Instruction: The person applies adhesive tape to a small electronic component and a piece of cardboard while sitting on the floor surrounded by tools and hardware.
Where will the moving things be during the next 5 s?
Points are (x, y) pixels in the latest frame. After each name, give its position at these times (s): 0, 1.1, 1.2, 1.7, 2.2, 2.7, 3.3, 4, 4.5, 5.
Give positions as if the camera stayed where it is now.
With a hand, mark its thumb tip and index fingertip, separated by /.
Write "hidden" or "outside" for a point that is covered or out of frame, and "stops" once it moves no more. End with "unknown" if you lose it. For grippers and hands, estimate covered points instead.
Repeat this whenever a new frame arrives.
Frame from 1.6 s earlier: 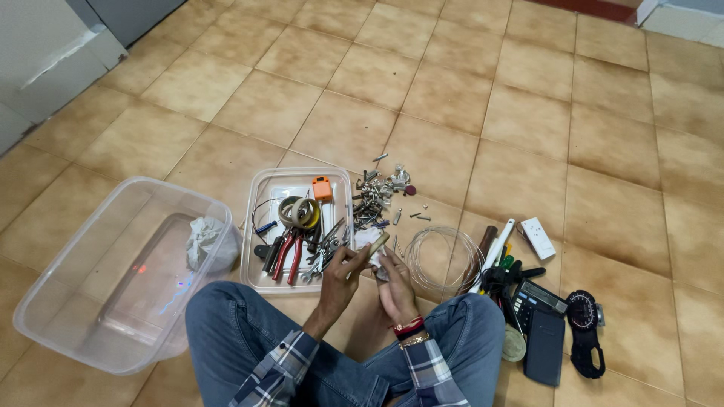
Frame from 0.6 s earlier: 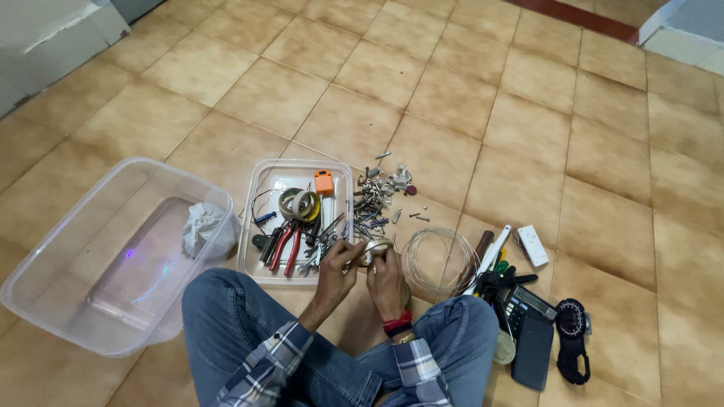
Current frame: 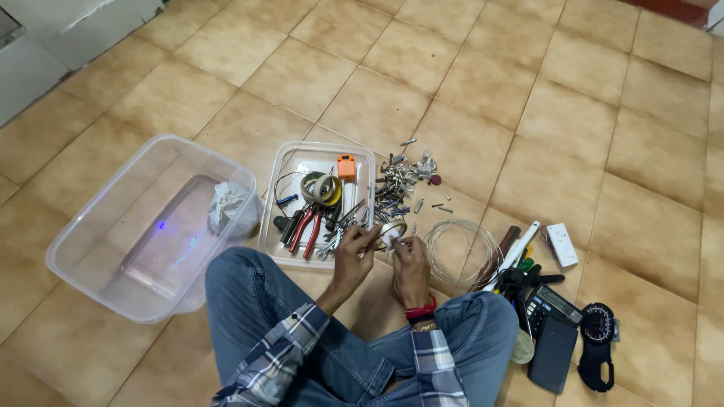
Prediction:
narrow tan tape roll: (390, 234) (352, 202) stops
wide brown packing tape roll: (409, 288) (409, 288) (409, 288) (402, 259) (380, 245) (375, 247) (377, 247) (376, 249) (379, 247) (385, 248)
small white wiping cloth: (391, 237) (438, 241) (438, 242) (443, 236) (390, 233) (387, 238) (388, 242) (393, 246) (392, 240) (406, 242)
left hand: (377, 242)/(379, 224) (378, 234)/(382, 222) (401, 280)/(410, 268) (390, 248)/(390, 250) (373, 234)/(374, 238) (367, 230)/(372, 234) (368, 230)/(370, 240) (371, 234)/(367, 247) (376, 233)/(375, 242) (374, 233)/(374, 240)
right hand: (395, 252)/(393, 242) (437, 245)/(444, 237) (444, 246)/(448, 239) (445, 241)/(454, 230) (397, 249)/(389, 237) (387, 250)/(387, 239) (384, 249)/(388, 234) (396, 246)/(398, 240) (387, 246)/(393, 234) (405, 243)/(403, 239)

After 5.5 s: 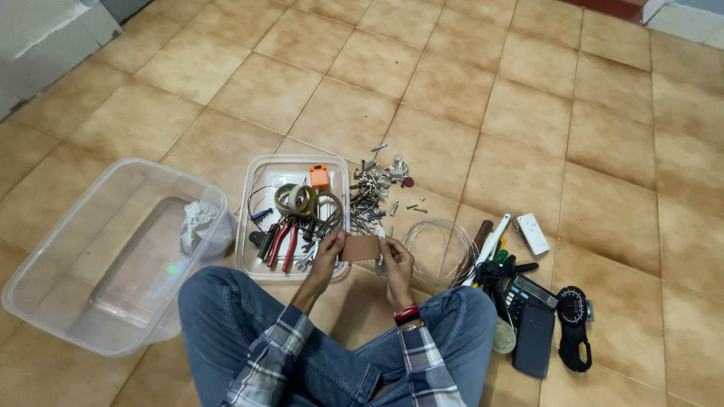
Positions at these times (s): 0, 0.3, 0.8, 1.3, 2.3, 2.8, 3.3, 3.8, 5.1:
small white wiping cloth: (381, 244) (379, 246) (377, 245) (376, 246) (365, 244) (363, 244) (382, 244) (368, 244) (377, 244)
right hand: (383, 241)/(381, 237) (378, 243)/(380, 236) (375, 243)/(376, 234) (375, 241)/(376, 232) (367, 250)/(367, 238) (364, 250)/(364, 240) (383, 244)/(383, 238) (371, 250)/(370, 239) (375, 245)/(377, 237)

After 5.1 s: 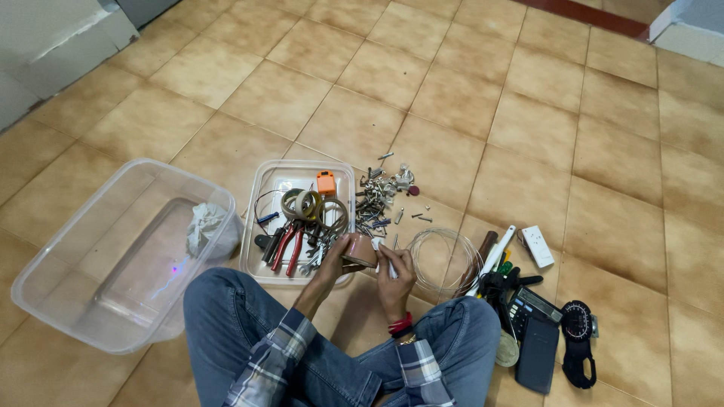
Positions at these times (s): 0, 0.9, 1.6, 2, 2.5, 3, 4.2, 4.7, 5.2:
wide brown packing tape roll: (360, 252) (360, 251) (361, 253) (365, 252) (357, 250) (367, 248) (368, 245) (366, 237) (370, 244)
small white wiping cloth: (381, 252) (382, 252) (379, 252) (389, 250) (382, 253) (391, 252) (359, 275) (363, 266) (382, 259)
left hand: (345, 237)/(357, 238) (344, 239)/(360, 238) (354, 242)/(357, 236) (350, 241)/(360, 238) (333, 237)/(361, 238) (348, 239)/(355, 232) (359, 245)/(360, 232) (351, 242)/(356, 232) (358, 245)/(359, 236)
right hand: (379, 253)/(382, 245) (383, 252)/(384, 248) (378, 253)/(380, 246) (387, 249)/(388, 245) (383, 253)/(382, 248) (393, 250)/(393, 244) (361, 264)/(360, 256) (367, 264)/(364, 249) (379, 270)/(379, 270)

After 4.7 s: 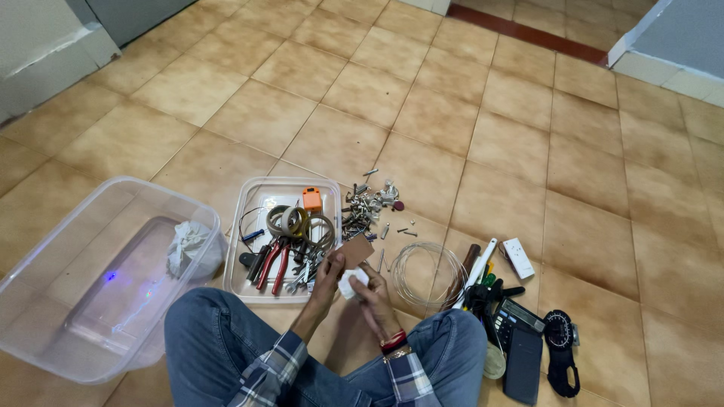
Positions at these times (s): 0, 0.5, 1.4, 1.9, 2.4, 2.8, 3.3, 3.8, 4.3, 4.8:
small white wiping cloth: (352, 282) (369, 274) (364, 282) (372, 268) (345, 290) (370, 272) (344, 291) (364, 275) (346, 287) (349, 282)
right hand: (355, 279)/(352, 265) (367, 285)/(367, 285) (363, 277)/(364, 265) (361, 280)/(357, 271) (343, 289)/(337, 275) (359, 284)/(356, 271) (344, 283)/(339, 278) (369, 272)/(365, 268) (352, 288)/(342, 276) (357, 285)/(351, 272)

